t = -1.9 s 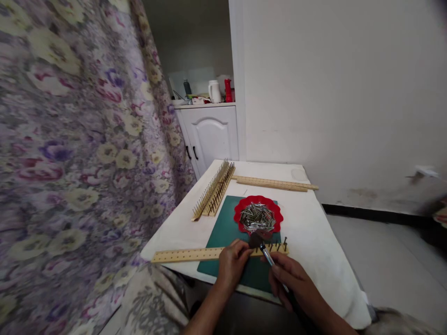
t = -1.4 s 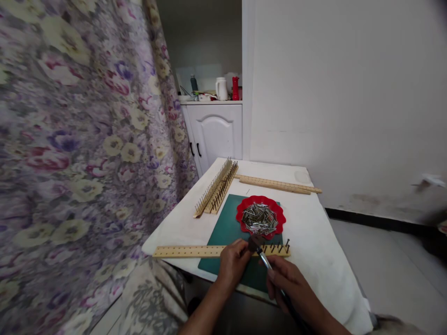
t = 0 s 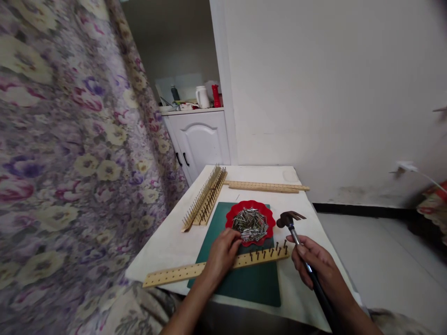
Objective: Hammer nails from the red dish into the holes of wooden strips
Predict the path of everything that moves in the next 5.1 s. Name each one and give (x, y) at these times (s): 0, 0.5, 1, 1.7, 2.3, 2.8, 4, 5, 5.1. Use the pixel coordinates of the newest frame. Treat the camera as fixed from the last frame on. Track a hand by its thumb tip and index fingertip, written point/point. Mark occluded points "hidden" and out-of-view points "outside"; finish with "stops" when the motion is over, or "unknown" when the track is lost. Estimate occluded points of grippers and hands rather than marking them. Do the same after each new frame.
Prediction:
claw hammer with black handle: (307, 263) (304, 265) (302, 269) (297, 276) (276, 284) (266, 286) (293, 273) (286, 283) (285, 282)
metal nail: hidden hidden (246, 213) (244, 251) (246, 253) (244, 255) hidden hidden hidden
metal nail: hidden hidden hidden hidden hidden hidden (241, 221) (268, 274) (267, 276)
left hand: (240, 241)/(244, 241) (250, 222)/(252, 225) (244, 221)/(247, 222) (243, 252)/(244, 255) (244, 254)/(246, 258) (242, 255)/(246, 260) (241, 226)/(242, 226) (267, 277)/(266, 275) (262, 273)/(261, 273)
right hand: (298, 245)/(289, 239) (295, 246)/(286, 243) (292, 250)/(284, 248) (287, 256)/(279, 254) (267, 269)/(261, 267) (256, 271)/(251, 269) (284, 255)/(278, 255) (273, 271)/(272, 261) (273, 271)/(271, 262)

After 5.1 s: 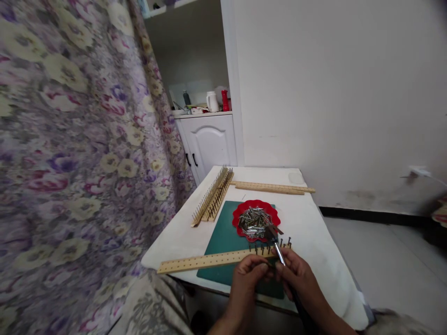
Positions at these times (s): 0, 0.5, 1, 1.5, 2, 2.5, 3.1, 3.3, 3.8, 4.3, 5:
claw hammer with black handle: (286, 272) (287, 271) (280, 277) (273, 277) (272, 279) (288, 267) (290, 262) (291, 263) (289, 269) (283, 274) (262, 266)
metal nail: (270, 266) (249, 251) (252, 253) (250, 254) (249, 254) (250, 253) (250, 253) (250, 253) (250, 253) (250, 253) hidden
metal nail: hidden hidden hidden hidden hidden hidden hidden (251, 216) (236, 241) (242, 248) (243, 248)
left hand: (265, 263)/(264, 263) (247, 253)/(249, 257) (249, 254)/(252, 258) (248, 254)/(250, 261) (247, 255)/(250, 261) (241, 237)/(244, 238) (248, 221)/(252, 222) (248, 221)/(251, 221) (239, 241)/(236, 243) (241, 249)/(241, 251) (242, 251)/(243, 253)
right hand: (275, 261)/(274, 254) (276, 259)/(274, 252) (272, 265)/(267, 264) (265, 267)/(260, 267) (264, 269)/(259, 268) (280, 252)/(275, 251) (282, 249)/(278, 250) (283, 249)/(278, 250) (282, 254)/(276, 252) (276, 260)/(271, 258) (252, 252)/(248, 253)

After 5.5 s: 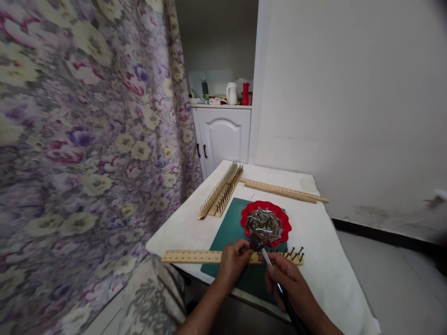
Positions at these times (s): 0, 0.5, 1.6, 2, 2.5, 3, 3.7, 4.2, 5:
claw hammer with black handle: (275, 278) (274, 281) (306, 261) (303, 265) (299, 272) (298, 276) (280, 288) (279, 287) (318, 266)
metal nail: hidden hidden hidden (259, 215) (250, 253) stops
left hand: (250, 253)/(251, 255) (250, 252)/(251, 255) (260, 221)/(264, 223) (258, 219)/(259, 220) (250, 256)/(247, 258) (250, 255)/(249, 259) (251, 257)/(251, 260) (250, 257)/(251, 262) (235, 264)/(236, 252)
right hand: (266, 263)/(261, 261) (265, 264)/(260, 263) (299, 241)/(292, 241) (295, 244)/(289, 245) (289, 249)/(284, 250) (287, 251)/(282, 251) (270, 273)/(266, 274) (269, 272)/(264, 272) (309, 245)/(300, 240)

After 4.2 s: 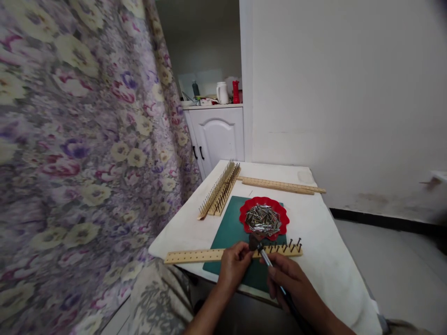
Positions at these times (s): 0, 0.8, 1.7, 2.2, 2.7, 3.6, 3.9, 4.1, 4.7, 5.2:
claw hammer with black handle: (277, 278) (312, 255) (317, 252) (311, 250) (309, 256) (300, 262) (297, 264) (299, 265) (295, 267) (286, 272)
wooden strip with holes, partly nailed: (233, 254) (232, 253) (242, 255) (251, 256) stops
metal nail: hidden hidden hidden hidden (252, 217) (279, 248) (269, 246) (252, 243) (260, 246) (261, 245)
left hand: (250, 253)/(251, 257) (236, 261)/(237, 249) (249, 246)/(251, 243) (261, 218)/(261, 219) (253, 220)/(255, 222) (279, 250)/(276, 246) (267, 243)/(265, 243) (254, 242)/(253, 242) (259, 244)/(259, 249) (260, 245)/(260, 250)
right hand: (266, 266)/(263, 266) (303, 236)/(295, 232) (306, 231)/(298, 229) (304, 231)/(296, 230) (297, 235)/(292, 234) (288, 244)/(285, 240) (284, 247)/(281, 243) (286, 245)/(283, 242) (282, 248)/(279, 244) (274, 259)/(271, 255)

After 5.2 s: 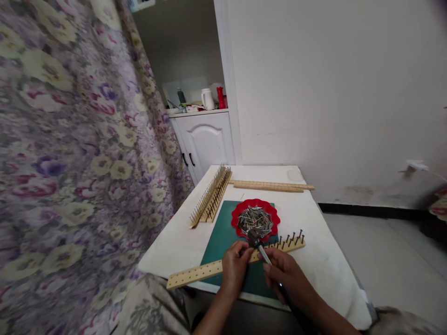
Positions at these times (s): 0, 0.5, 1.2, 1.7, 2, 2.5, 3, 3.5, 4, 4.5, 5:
claw hammer with black handle: (275, 274) (272, 274) (282, 269) (287, 262) (286, 264) (286, 264) (284, 269) (283, 271) (283, 270) (278, 280) (277, 282)
metal nail: hidden hidden hidden hidden hidden (242, 222) (254, 255) stops
left hand: (251, 249)/(251, 254) (250, 250)/(251, 255) (251, 252)/(252, 254) (239, 225)/(239, 227) (240, 222)/(241, 223) (240, 226)/(242, 228) (255, 259)/(256, 260) (252, 254)/(254, 261) (252, 255)/(254, 262) (252, 256)/(252, 265) (251, 256)/(252, 265)
right hand: (263, 263)/(261, 259) (260, 265)/(257, 261) (269, 254)/(266, 250) (275, 245)/(273, 244) (274, 246)/(272, 244) (273, 246)/(271, 244) (270, 251)/(269, 248) (269, 253)/(268, 249) (270, 255)/(268, 254) (265, 267)/(262, 267) (265, 269)/(262, 270)

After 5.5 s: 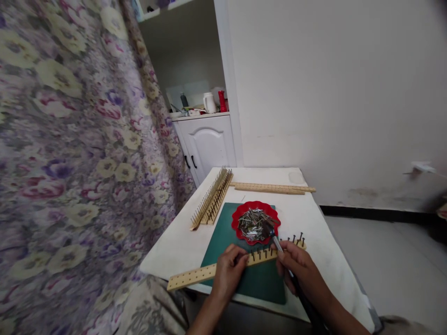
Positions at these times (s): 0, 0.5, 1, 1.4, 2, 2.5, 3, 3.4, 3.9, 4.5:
claw hammer with black handle: (288, 267) (286, 264) (284, 265) (288, 265) (286, 270) (284, 273) (270, 279) (265, 280) (275, 272) (287, 261)
metal nail: hidden hidden hidden (248, 218) (240, 245) (245, 253) (246, 253) (246, 253) (246, 254) hidden
left hand: (246, 254)/(248, 259) (246, 226)/(249, 227) (251, 224)/(253, 225) (245, 227)/(249, 228) (243, 247)/(241, 251) (244, 255)/(245, 258) (244, 255)/(245, 260) (244, 256)/(243, 263) (243, 258)/(246, 259) (249, 225)/(252, 227)
right hand: (277, 249)/(274, 250) (275, 248)/(273, 249) (273, 248)/(273, 250) (276, 245)/(274, 248) (273, 250)/(273, 253) (270, 253)/(270, 255) (258, 264)/(257, 265) (253, 267)/(251, 267) (264, 258)/(261, 256) (277, 242)/(275, 245)

